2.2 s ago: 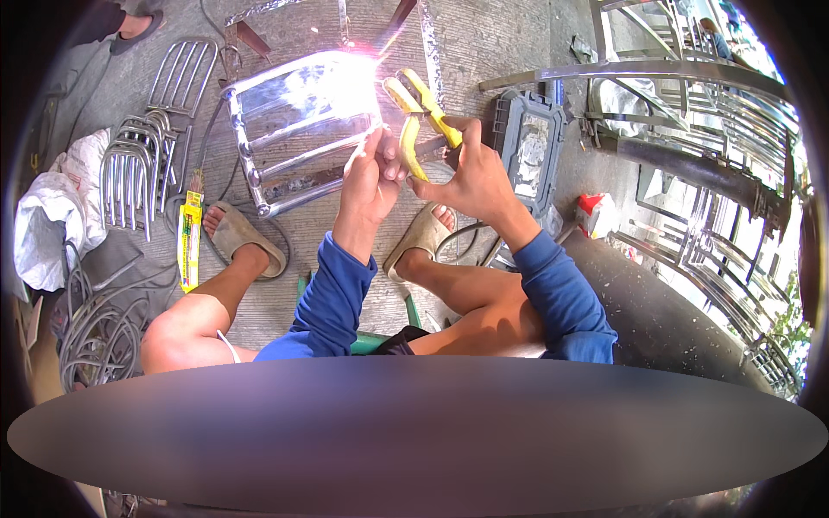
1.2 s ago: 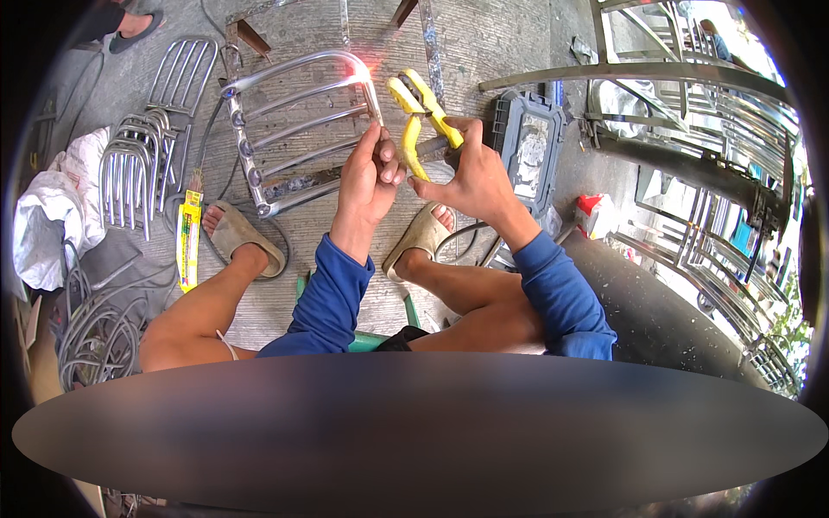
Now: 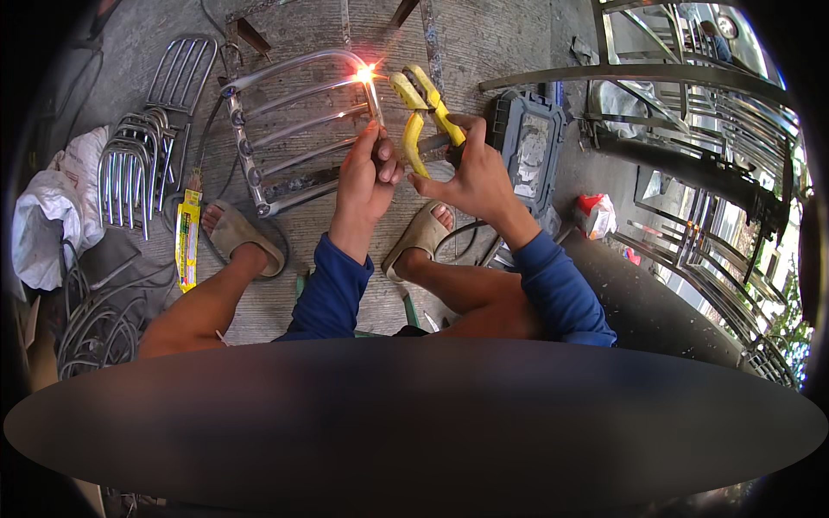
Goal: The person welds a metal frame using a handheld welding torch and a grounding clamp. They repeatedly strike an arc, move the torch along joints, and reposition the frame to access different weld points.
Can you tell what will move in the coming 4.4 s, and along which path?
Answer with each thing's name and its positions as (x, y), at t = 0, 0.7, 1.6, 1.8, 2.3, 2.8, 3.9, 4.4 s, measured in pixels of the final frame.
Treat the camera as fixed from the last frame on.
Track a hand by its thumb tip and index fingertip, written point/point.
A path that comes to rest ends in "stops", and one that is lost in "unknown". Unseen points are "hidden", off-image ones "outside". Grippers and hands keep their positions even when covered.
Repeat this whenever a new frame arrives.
yellow electrode holder: (427, 111) (430, 115) (420, 115) (420, 115) (422, 111) (419, 114) (430, 104) (442, 132)
short thin filler rod: (370, 105) hidden hidden hidden (340, 109) (341, 118) (364, 130) (380, 123)
left hand: (369, 124)/(381, 134) (370, 125)/(381, 136) (371, 126)/(380, 139) (371, 128)/(379, 141) (345, 140)/(364, 150) (347, 149)/(365, 161) (372, 156)/(384, 173) (391, 151)/(402, 165)
right hand: (417, 177)/(455, 120) (417, 182)/(451, 123) (415, 184)/(448, 123) (413, 183)/(447, 127) (411, 179)/(453, 122) (410, 182)/(451, 125) (413, 172)/(460, 114) (432, 209)/(472, 152)

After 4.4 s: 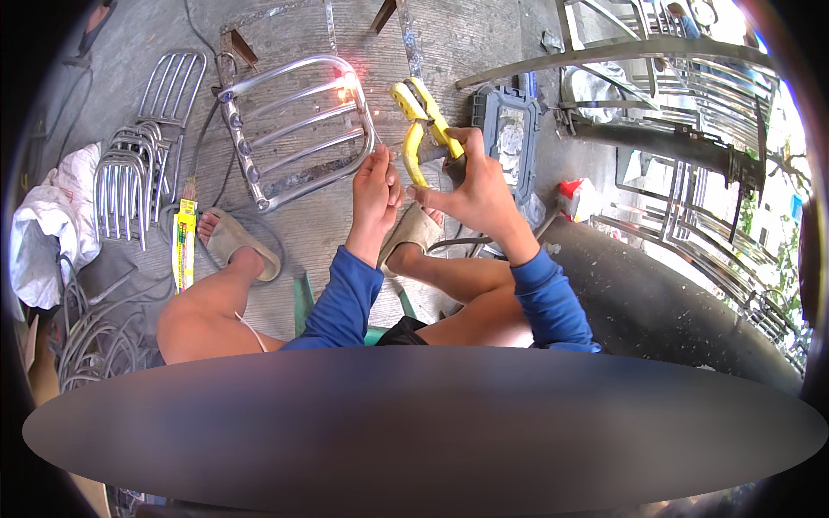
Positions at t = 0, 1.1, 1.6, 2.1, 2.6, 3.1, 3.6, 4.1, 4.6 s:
yellow electrode holder: (425, 122) (407, 121) stops
left hand: (378, 145)/(390, 158) (374, 147)/(387, 149) (378, 147)/(393, 145) (379, 147)/(393, 144) (382, 148)/(397, 140) (380, 150)/(397, 141) (381, 157)/(390, 146) stops
right hand: (421, 191)/(453, 138) (405, 183)/(434, 133) (409, 186)/(433, 133) (410, 184)/(431, 129) (410, 183)/(427, 127) (410, 183)/(426, 126) (409, 181)/(425, 122) (414, 180)/(437, 125) (412, 182)/(432, 132)

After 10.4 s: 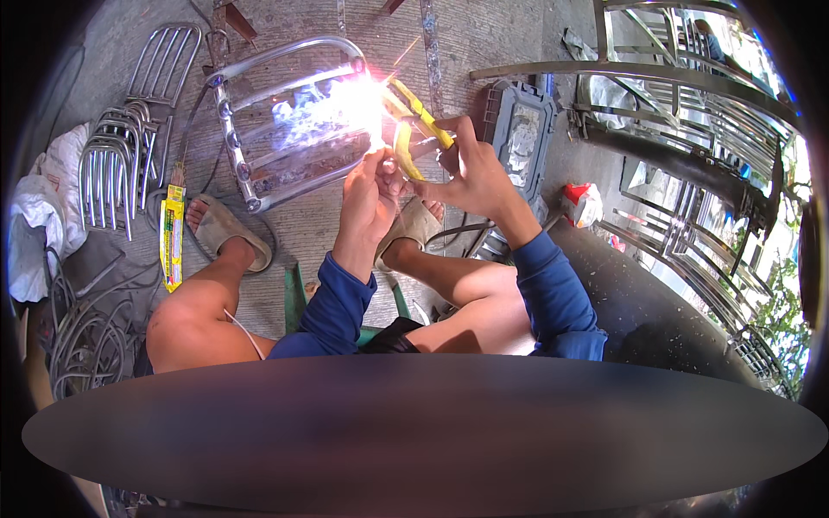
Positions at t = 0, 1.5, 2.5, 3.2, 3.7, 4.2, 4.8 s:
yellow electrode holder: (414, 119) (414, 120) (408, 121) (457, 95) (500, 75) (511, 47) (611, 172)
short thin filler rod: hidden hidden (310, 119) (291, 138) (272, 159) (176, 403) (108, 306)
left hand: (372, 145)/(391, 150) (367, 153)/(387, 151) (323, 150)/(341, 155) (319, 157)/(335, 160) (306, 200)/(323, 179) (204, 417)/(233, 404) (135, 296)/(131, 304)
right hand: (413, 188)/(440, 128) (408, 187)/(432, 123) (408, 188)/(439, 129) (412, 182)/(435, 125) (450, 149)/(520, 80) (451, 122)/(529, 58) (622, 169)/(603, 138)

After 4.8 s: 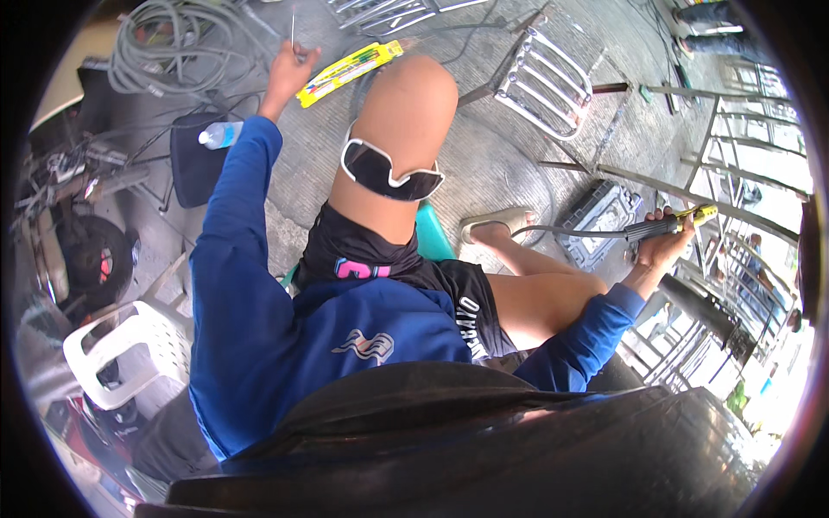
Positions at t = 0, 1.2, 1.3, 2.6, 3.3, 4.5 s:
yellow electrode holder: (679, 221) (665, 228) (665, 229) (601, 196) (597, 196) (637, 210)
short thin filler rod: (293, 26) hidden hidden hidden hidden (568, 150)
long welding electrode: hidden (442, 34) (442, 34) (575, 82) (587, 90) (646, 167)
left hand: (323, 47)/(301, 50) (433, 54)/(432, 49) (436, 51)/(434, 46) (606, 133)/(607, 120) (599, 141)/(614, 134) (564, 159)/(567, 165)
right hand: (687, 216)/(680, 206) (673, 241)/(658, 229) (673, 241)/(657, 229) (589, 202)/(585, 192) (585, 207)/(580, 196) (601, 215)/(647, 221)

